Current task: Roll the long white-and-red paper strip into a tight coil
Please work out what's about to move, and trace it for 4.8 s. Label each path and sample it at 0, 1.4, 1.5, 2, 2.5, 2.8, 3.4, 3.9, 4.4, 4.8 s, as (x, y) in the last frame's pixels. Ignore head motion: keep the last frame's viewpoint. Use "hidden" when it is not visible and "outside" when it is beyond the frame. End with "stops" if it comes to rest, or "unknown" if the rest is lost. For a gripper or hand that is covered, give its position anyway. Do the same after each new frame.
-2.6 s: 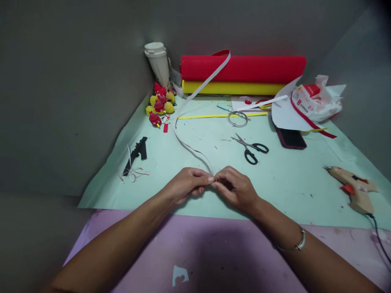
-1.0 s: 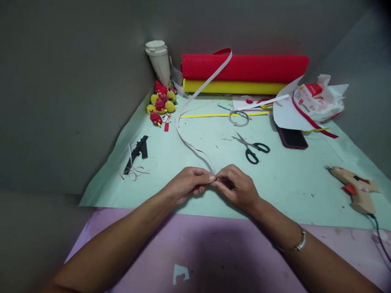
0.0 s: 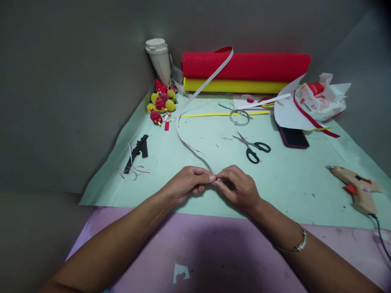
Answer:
long white-and-red paper strip: (177, 125) (174, 125) (171, 124) (169, 125) (174, 126) (175, 126) (173, 126) (175, 126) stops

